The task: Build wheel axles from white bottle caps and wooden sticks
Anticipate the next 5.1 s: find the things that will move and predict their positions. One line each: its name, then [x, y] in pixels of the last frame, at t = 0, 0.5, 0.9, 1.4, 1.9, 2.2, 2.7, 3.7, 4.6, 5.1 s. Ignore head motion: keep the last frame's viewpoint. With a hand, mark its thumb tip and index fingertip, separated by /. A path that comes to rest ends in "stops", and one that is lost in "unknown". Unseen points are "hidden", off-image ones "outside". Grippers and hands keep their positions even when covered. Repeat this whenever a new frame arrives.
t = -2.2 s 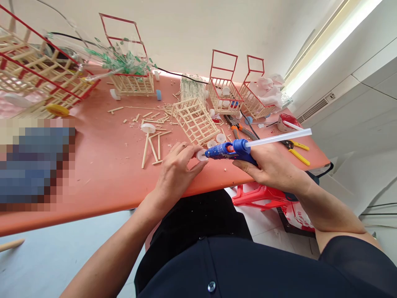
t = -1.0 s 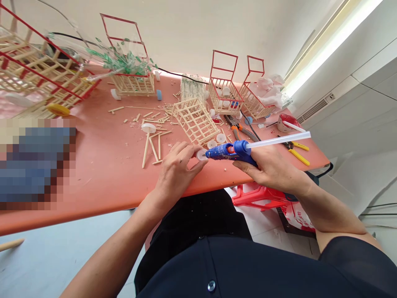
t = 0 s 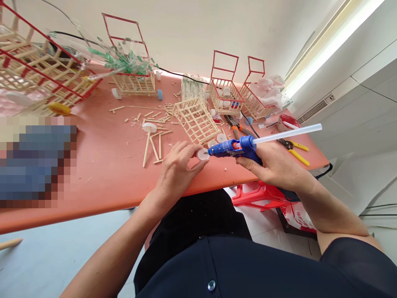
right hand: [236, 158]/[238, 161] [236, 157]/[236, 155] [235, 158]/[239, 159] [235, 159]/[238, 160] [235, 158]/[236, 159] [234, 158]/[232, 157] [235, 157]/[234, 156] [236, 158]/[234, 158] [237, 156]/[237, 157] [232, 158]/[226, 153]

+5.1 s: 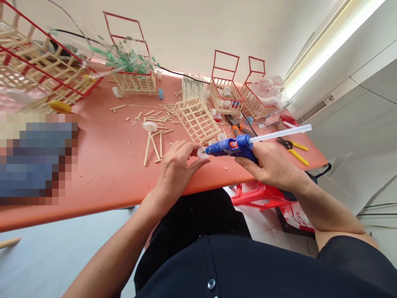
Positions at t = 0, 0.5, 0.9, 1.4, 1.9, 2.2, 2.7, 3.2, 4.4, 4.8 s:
blue hot glue gun: [235, 147] [237, 147] [237, 146] [240, 156] [255, 147] [252, 134] [292, 100] [253, 137] [257, 140] [257, 140]
small white bottle cap: [202, 152] [202, 151] [202, 152] [201, 149] [202, 150] [200, 149] [196, 146] [194, 150] [108, 187] [178, 161]
wooden stick with white cap wheel: [150, 133] [150, 133] [150, 133] [150, 133] [150, 133] [150, 133] [150, 133] [150, 133] [135, 132] [197, 99]
left hand: [206, 156]/[202, 153] [206, 156]/[201, 151] [205, 155]/[201, 151] [205, 153]/[201, 144] [206, 155]/[203, 145] [204, 153]/[200, 144] [200, 151]/[196, 140] [199, 154]/[195, 144] [116, 191]/[103, 177] [180, 165]/[178, 158]
right hand: [233, 157]/[227, 152] [237, 157]/[235, 157] [236, 157]/[238, 160] [244, 165]/[240, 161] [256, 151]/[248, 139] [251, 141]/[248, 129] [289, 109]/[296, 96] [265, 144]/[258, 136] [142, 147]/[136, 145] [180, 128]/[194, 133]

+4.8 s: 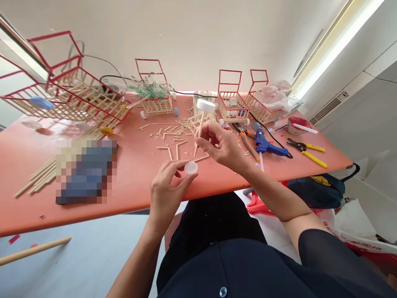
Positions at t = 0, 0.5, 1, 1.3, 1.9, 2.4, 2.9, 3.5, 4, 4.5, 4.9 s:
small white bottle cap: [191, 168] [200, 166] stops
wooden stick with white cap wheel: [203, 115] [212, 137] [208, 140] [206, 141] [208, 141] [204, 143] [203, 144] [202, 146] [202, 148] stops
left hand: [193, 171]/[191, 166] [202, 168]/[200, 164] stops
right hand: [191, 140]/[203, 143] [202, 154]/[209, 157] [201, 155]/[206, 158] [199, 156]/[204, 159] [201, 156]/[203, 160] [200, 158]/[202, 161] [200, 159]/[202, 162] [201, 160]/[204, 162] [200, 162]/[203, 162] [200, 162]/[203, 164] [200, 161]/[204, 165]

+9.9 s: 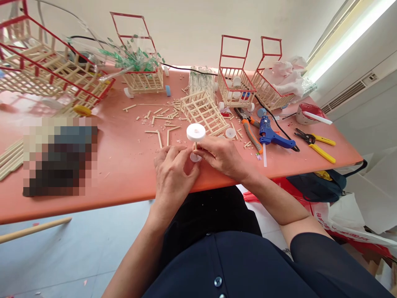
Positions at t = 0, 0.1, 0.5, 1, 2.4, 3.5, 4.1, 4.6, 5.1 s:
wooden stick with white cap wheel: [196, 137] [195, 137] [197, 136] [195, 137] [200, 133] [210, 129] [208, 130] [205, 132] [198, 135]
left hand: [194, 159]/[196, 153] [197, 159]/[195, 153] [195, 159]/[196, 155] [195, 158]/[196, 155] [200, 159]/[193, 145] [195, 148]/[193, 146] [196, 147]/[194, 142] [195, 148]/[195, 148] [180, 149]/[185, 145]

